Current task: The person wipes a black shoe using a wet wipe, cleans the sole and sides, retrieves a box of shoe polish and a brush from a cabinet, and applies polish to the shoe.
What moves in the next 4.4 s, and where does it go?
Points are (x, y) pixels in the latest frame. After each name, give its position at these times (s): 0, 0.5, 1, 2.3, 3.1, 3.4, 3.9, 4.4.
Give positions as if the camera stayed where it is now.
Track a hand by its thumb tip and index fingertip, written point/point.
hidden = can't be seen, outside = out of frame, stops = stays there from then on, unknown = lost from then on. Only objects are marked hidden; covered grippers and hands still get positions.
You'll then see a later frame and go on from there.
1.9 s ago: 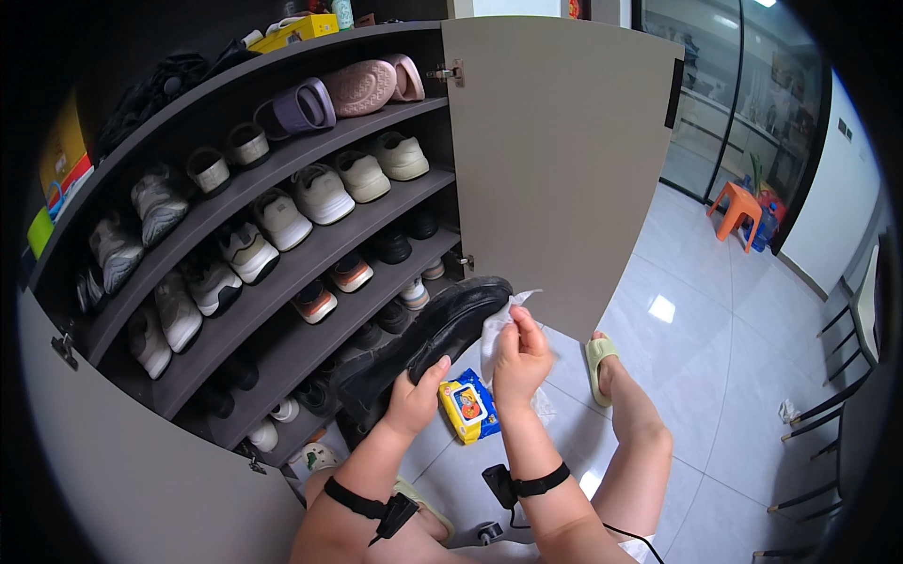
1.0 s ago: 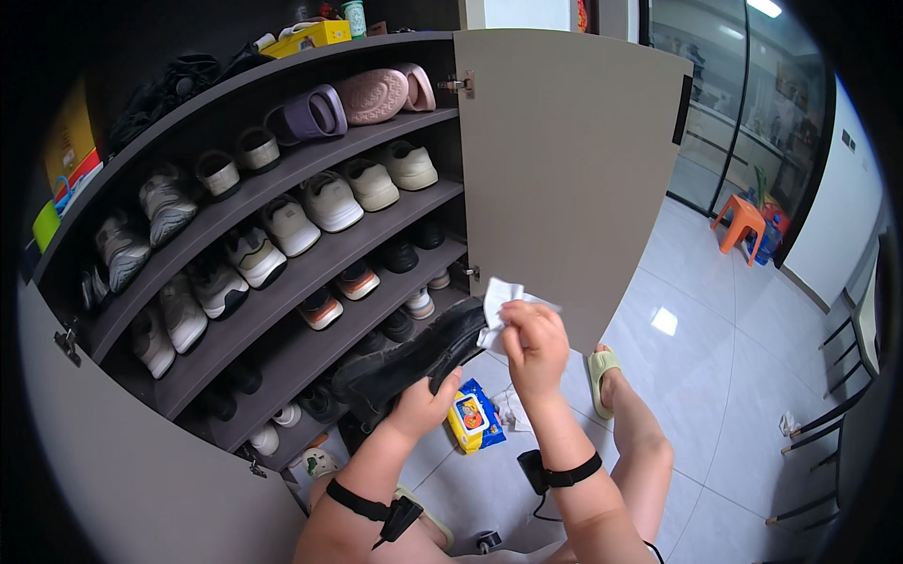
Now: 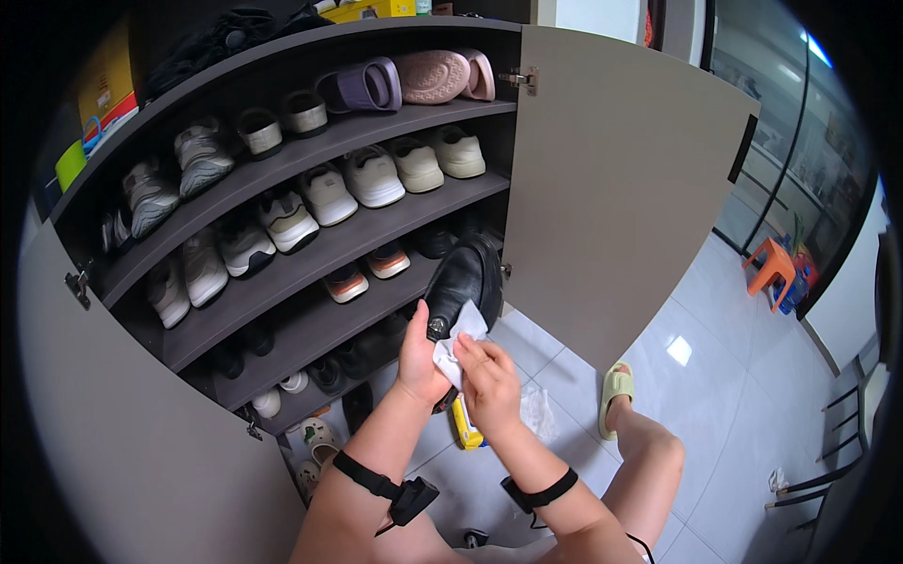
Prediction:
black leather shoe: (460, 303) (451, 301) (427, 316) (418, 404) (412, 371) stops
white wet wipe: (460, 340) (477, 311) (466, 339) (459, 338) outside hidden hidden hidden
left hand: (420, 302)/(467, 304) (437, 303)/(478, 294) (439, 314)/(477, 312) (441, 396)/(439, 413) outside unknown
right hand: (469, 366)/(459, 345) (485, 315)/(489, 307) (472, 325)/(480, 322) (474, 321)/(457, 323) outside unknown

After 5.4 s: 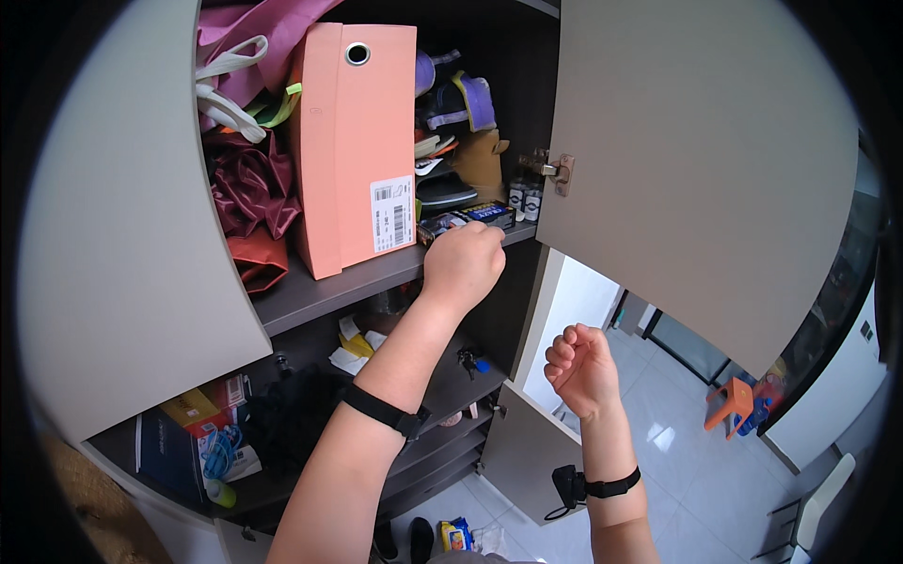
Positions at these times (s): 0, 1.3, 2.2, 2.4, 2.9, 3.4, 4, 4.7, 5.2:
white wet wipe: hidden hidden (456, 362) (465, 389) (518, 435) (498, 435) (468, 458) (441, 473) (457, 512)
beige cabinet door: (698, 169) (698, 169) (698, 169) (698, 169) (698, 169) (706, 198) (560, 240) (384, 195) hidden
Crazy Lions shoe polish box: (467, 221) (471, 223) (501, 286) (529, 316) (513, 357) (473, 358) (426, 387) (485, 433) (490, 489)
left hand: (497, 247)/(499, 241) (506, 255)/(504, 250) (463, 304)/(470, 298) (490, 356)/(493, 346) (542, 403)/(538, 383) (518, 392)/(513, 373) (477, 411)/(469, 392) (456, 450)/(452, 416) (466, 492)/(467, 485)
right hand: (583, 326)/(577, 343) (511, 206)/(515, 213) (546, 271)/(559, 262) (568, 298)/(582, 281) (620, 312)/(629, 296) (651, 328)/(659, 305) (538, 384)/(551, 331) (512, 451)/(513, 429) (503, 495)/(508, 479)

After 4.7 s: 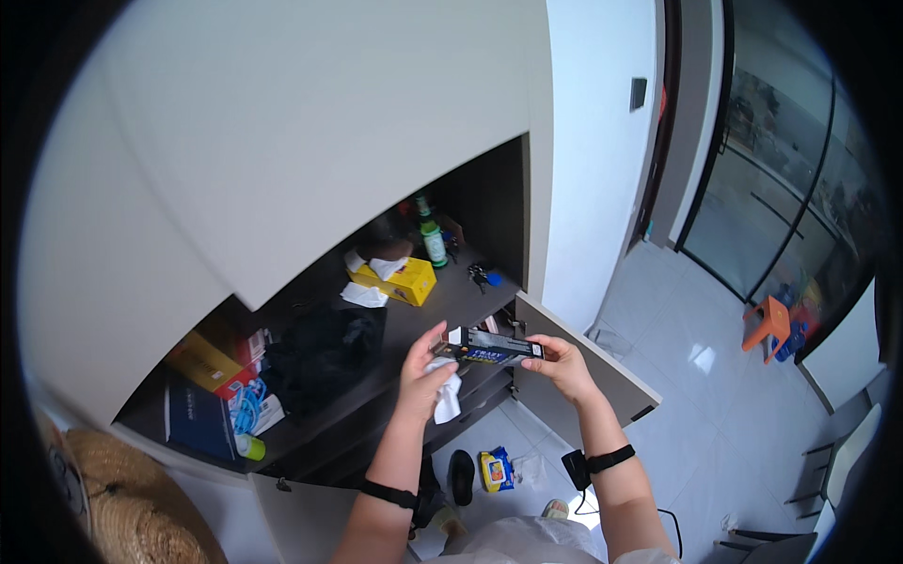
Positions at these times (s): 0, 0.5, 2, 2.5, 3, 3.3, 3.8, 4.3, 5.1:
white wet wipe: (446, 395) (484, 439) (468, 488) (467, 497) (466, 495) (474, 500) (476, 502) (476, 502) (483, 506)
Crazy Lions shoe polish box: (492, 348) (518, 412) (524, 463) (517, 481) (516, 481) (517, 485) (513, 496) (518, 496) (508, 498)
dark shoe polish tube: hidden hidden (479, 472) (480, 483) (477, 485) (484, 490) (487, 493) stops
small black tube cap: hidden hidden (462, 473) (459, 483) (456, 483) (464, 487) (467, 488) (467, 489) (477, 491)
left hand: (460, 369)/(452, 332) (492, 417)/(493, 409) (464, 476)/(466, 468) (459, 486)/(459, 479) (456, 482)/(458, 482) (462, 487)/(464, 486) (465, 489)/(469, 484) (466, 490)/(470, 486) (477, 493)/(481, 485)
right hand: (524, 367)/(524, 343) (533, 419)/(537, 401) (550, 464)/(550, 456) (535, 485)/(533, 483) (533, 495)/(536, 482) (532, 500)/(536, 486) (521, 507)/(529, 496) (519, 511)/(522, 504) (519, 518)/(523, 503)

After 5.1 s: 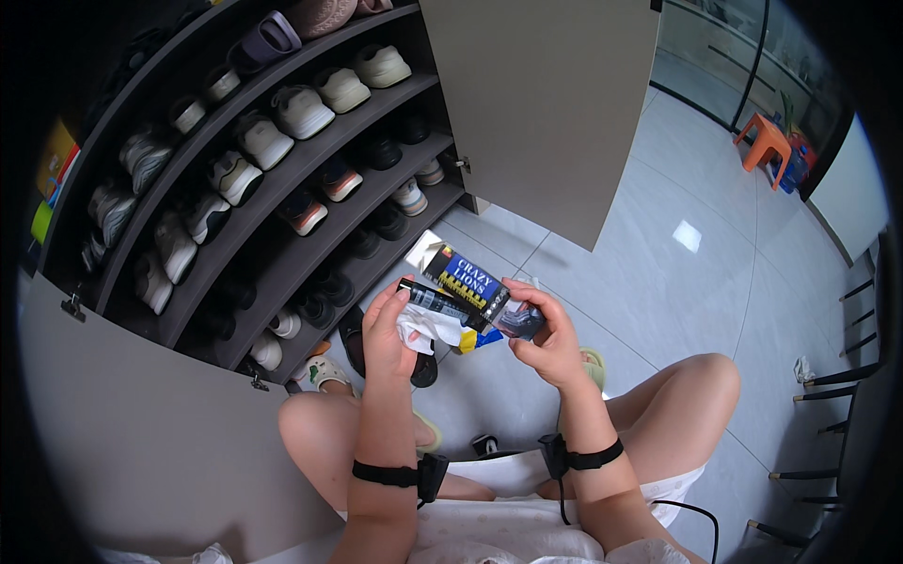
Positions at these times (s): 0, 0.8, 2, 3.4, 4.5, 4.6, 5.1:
white wet wipe: (426, 329) (441, 322) (446, 324) (498, 334) (497, 323) (484, 320) (484, 319)
Crazy Lions shoe polish box: (477, 286) (478, 280) (484, 282) hidden (559, 333) stops
dark shoe polish tube: (442, 303) (464, 314) (470, 312) (490, 317) (489, 312) stops
small black tube cap: (404, 288) hidden hidden (507, 313) (504, 302) (498, 299) (506, 289)
left hand: (404, 291)/(411, 275) (422, 288)/(430, 281) (430, 289)/(441, 284) (504, 337)/(500, 320) (499, 334)/(501, 317) (496, 331)/(497, 314) (489, 325)/(482, 299)
right hand: (517, 342)/(515, 292) (516, 317)/(499, 276) (520, 317)/(506, 277) (501, 296)/(504, 309) (499, 282)/(514, 297) (496, 285)/(504, 287) (511, 264)/(510, 285)

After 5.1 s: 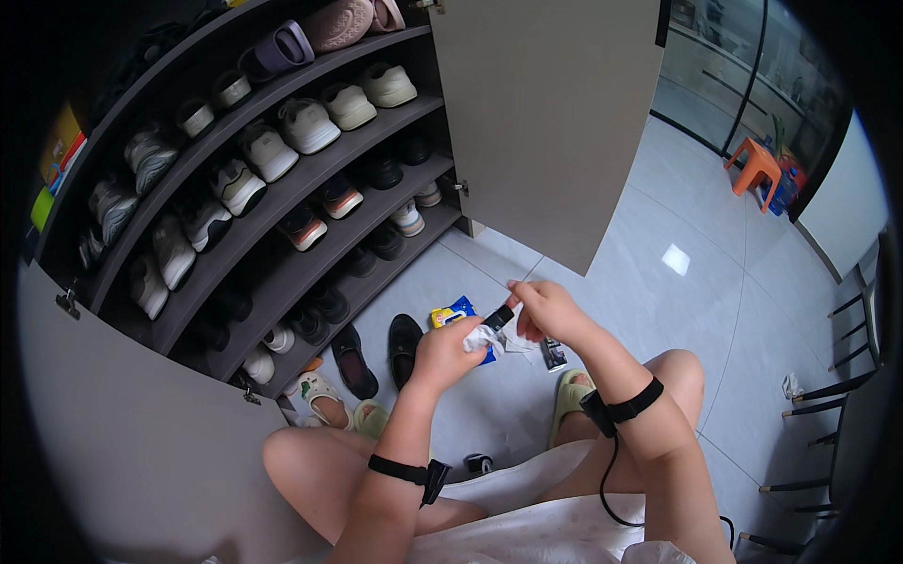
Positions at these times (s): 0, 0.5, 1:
right hand: (511, 287)/(509, 308) (501, 304)/(515, 315) (505, 315)/(501, 299)

